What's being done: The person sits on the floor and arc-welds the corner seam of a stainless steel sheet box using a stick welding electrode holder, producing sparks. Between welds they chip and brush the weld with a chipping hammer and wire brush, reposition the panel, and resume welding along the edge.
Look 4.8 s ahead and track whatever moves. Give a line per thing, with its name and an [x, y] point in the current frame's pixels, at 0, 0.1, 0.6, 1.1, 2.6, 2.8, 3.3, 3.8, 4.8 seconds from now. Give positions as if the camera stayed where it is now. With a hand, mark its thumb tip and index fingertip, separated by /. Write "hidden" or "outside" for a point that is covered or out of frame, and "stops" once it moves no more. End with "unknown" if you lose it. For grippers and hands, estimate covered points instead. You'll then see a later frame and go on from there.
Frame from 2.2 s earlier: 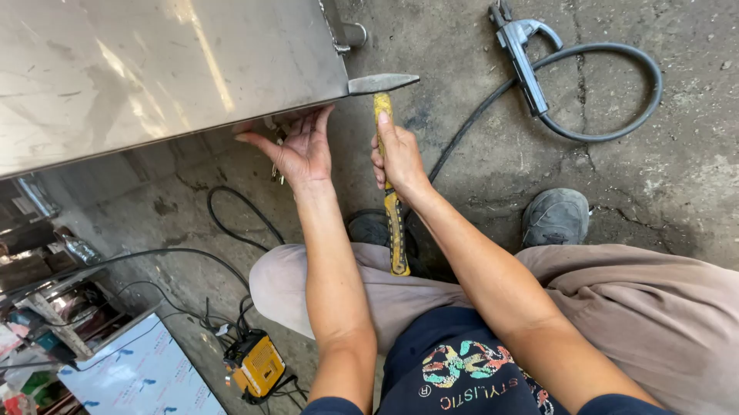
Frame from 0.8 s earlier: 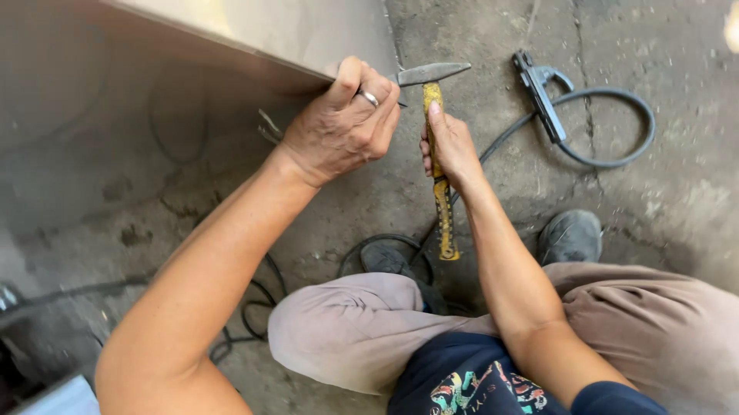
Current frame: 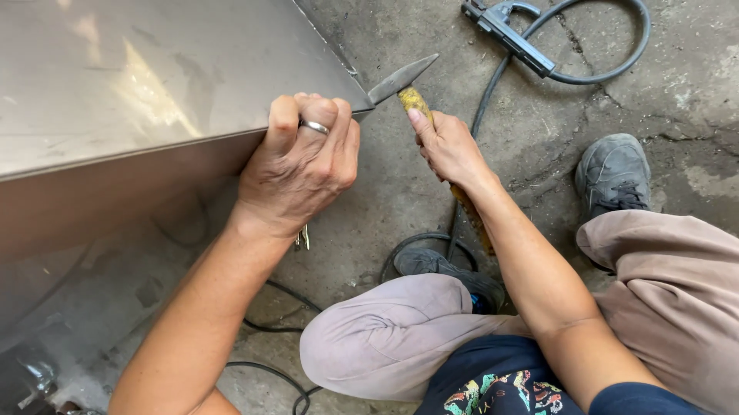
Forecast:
yellow-handled chipping hammer: [441, 150] [443, 150] [432, 153] [448, 147] [422, 196] [431, 174] [423, 181] [429, 196] [422, 151]
left hand: [325, 119]/[312, 126] [331, 121]/[311, 130] [333, 129]/[321, 132] [340, 177]/[330, 165] [291, 171]/[289, 214] [289, 178]/[292, 222] [282, 180]/[290, 226] [293, 179]/[301, 217] [417, 136]/[443, 162]
right hand: [412, 110]/[422, 143] [418, 108]/[425, 142] [401, 121]/[416, 152] [419, 99]/[428, 130] [387, 171]/[398, 181] [407, 143]/[416, 163] [398, 148]/[407, 167] [404, 165]/[413, 185] [399, 122]/[400, 127]

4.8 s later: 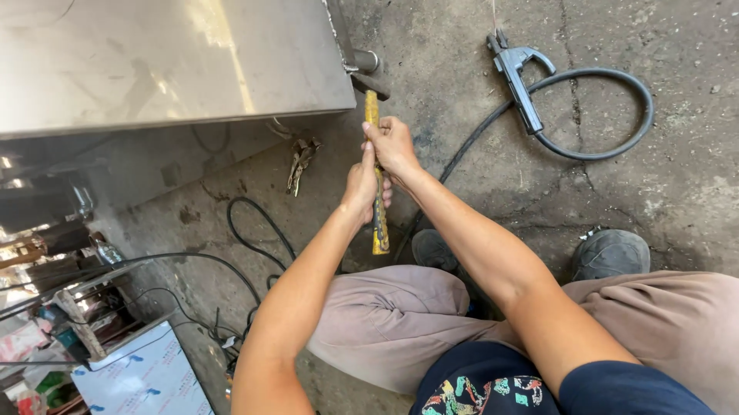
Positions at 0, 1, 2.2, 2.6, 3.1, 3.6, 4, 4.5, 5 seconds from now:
yellow-handled chipping hammer: [375, 156] [389, 160] [379, 146] [385, 139] [391, 140] [390, 132] stops
welding electrode holder with rod and cable: [515, 81] [515, 81] [552, 15] [563, 108] [520, 128] [514, 149] [503, 197] [480, 174] [476, 171]
left hand: [368, 143]/[387, 172] [396, 116]/[399, 122] [380, 77]/[389, 95] [368, 75]/[393, 75] [378, 82]/[390, 93] [383, 76]/[397, 81] stops
right hand: [365, 123]/[370, 126] [380, 151]/[391, 146] [528, 27]/outside [539, 116]/[566, 108] [516, 119]/[541, 103] [514, 136]/[538, 110] [498, 185]/[498, 161] [464, 153]/[470, 162] [460, 152]/[464, 159]

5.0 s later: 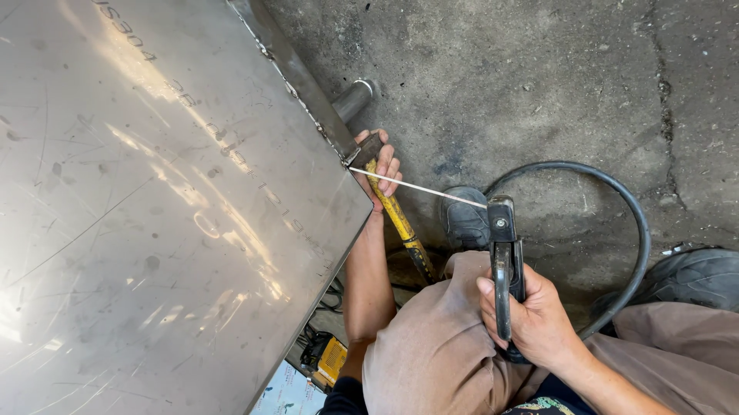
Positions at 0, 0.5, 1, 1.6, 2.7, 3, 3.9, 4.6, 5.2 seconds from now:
welding electrode holder with rod and cable: [506, 267] [507, 269] [503, 269] [518, 267] [525, 259] [521, 261] [522, 262] [525, 261] [532, 259]
left hand: [361, 134]/[380, 141] [360, 135]/[381, 142] [360, 137]/[380, 143] [360, 138]/[380, 144] [358, 141]/[381, 148] [358, 142]/[379, 149] [342, 152]/[383, 150] [362, 142]/[382, 147] [362, 140]/[382, 147]
right hand: [485, 286]/[490, 293] [486, 287]/[490, 294] [484, 290]/[487, 298] [499, 286]/[502, 295] [506, 279]/[506, 285] [504, 282]/[506, 289] [505, 282]/[505, 289] [507, 281]/[506, 288] [510, 279]/[512, 287]

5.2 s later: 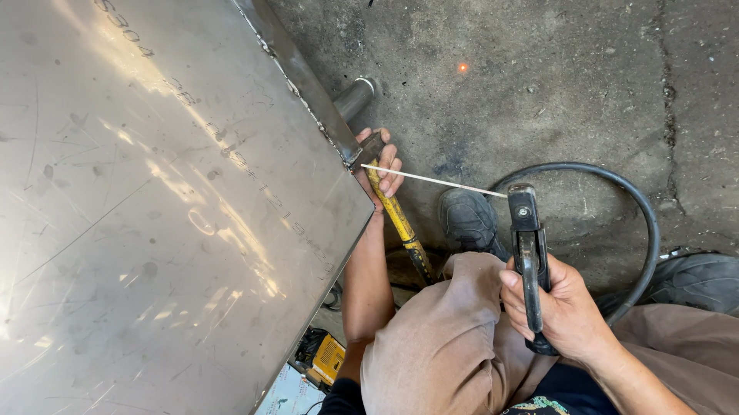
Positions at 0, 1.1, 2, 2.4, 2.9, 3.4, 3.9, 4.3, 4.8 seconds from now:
yellow-handled chipping hammer: [393, 205] [392, 191] [416, 175] [407, 164] [386, 153] [381, 158] [388, 168] [389, 166] [386, 157]
welding electrode holder with rod and cable: [530, 258] [543, 255] [538, 51] [522, 71] stops
left hand: [362, 132]/[383, 140] [365, 126]/[386, 133] [410, 154]/[419, 163] [395, 260]/[364, 244] [264, 286]/[275, 284] [274, 285]/[280, 277] [273, 291]/[279, 281] [267, 295]/[273, 284] [266, 292]/[274, 283]
right hand: [508, 277]/[509, 286] [519, 268]/[517, 275] [509, 97]/[532, 71] [419, 233]/[397, 228] [384, 170]/[393, 190] [377, 173]/[390, 193] [380, 182]/[394, 201] [387, 184]/[397, 206] [378, 181]/[391, 199]

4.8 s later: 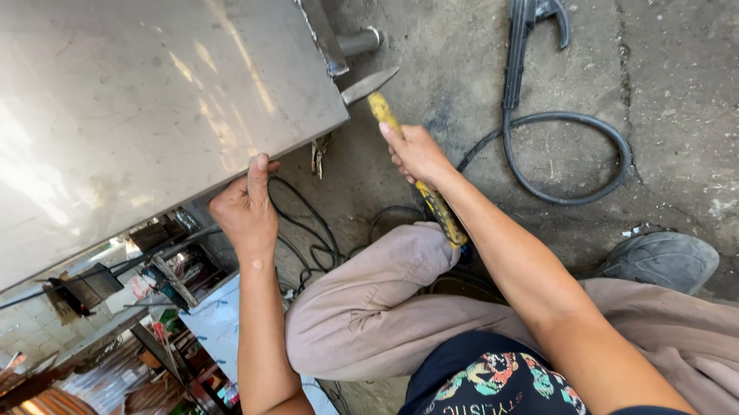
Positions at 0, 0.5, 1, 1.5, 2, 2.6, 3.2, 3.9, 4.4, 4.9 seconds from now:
yellow-handled chipping hammer: [406, 154] [407, 149] [413, 148] [411, 167] [418, 148] [405, 169] [382, 161] stops
welding electrode holder with rod and cable: [520, 35] [520, 35] [520, 35] [520, 35] [520, 35] [520, 35] [520, 35] [492, 115] [483, 126] [485, 120]
left hand: [261, 155]/[270, 163] [263, 155]/[272, 173] [277, 186]/[279, 181] [295, 147]/[292, 143] [369, 145]/[370, 149] [384, 160]/[396, 168] [276, 197]/[282, 195] [387, 151]/[432, 154] [417, 166]/[430, 149] [449, 145]/[449, 143]
right hand: [385, 122]/[394, 148] [380, 121]/[392, 148] [387, 120]/[396, 146] [384, 133]/[393, 159] [407, 114]/[405, 138] [400, 179]/[404, 166] [492, 125]/[557, 112] [432, 175]/[439, 161] [464, 162]/[467, 143] [472, 151]/[477, 145]

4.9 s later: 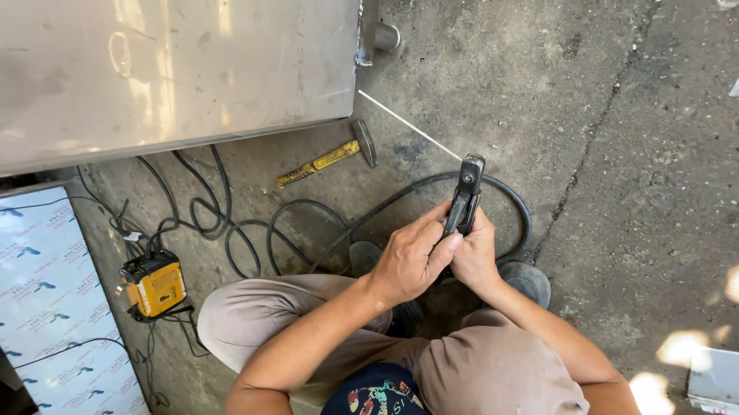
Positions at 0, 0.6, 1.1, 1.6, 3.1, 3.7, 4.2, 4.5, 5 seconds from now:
welding electrode holder with rod and cable: [463, 205] [464, 207] [465, 207] [466, 208] [465, 190] [467, 191] [462, 192] [472, 201] [468, 203]
left hand: [455, 238]/[448, 229] [461, 237]/[451, 229] [463, 238]/[454, 228] [464, 239]/[455, 229] [459, 220]/[455, 210] [458, 220]/[455, 212] [455, 221]/[452, 210] [469, 235]/[454, 230] [470, 233]/[464, 214]
right hand: [442, 222]/[448, 220] [444, 225]/[448, 223] [443, 225]/[448, 222] [445, 226]/[449, 223] [445, 206]/[451, 204] [446, 205]/[449, 202] [442, 208]/[448, 203] [451, 217]/[456, 218] [449, 222]/[451, 220]

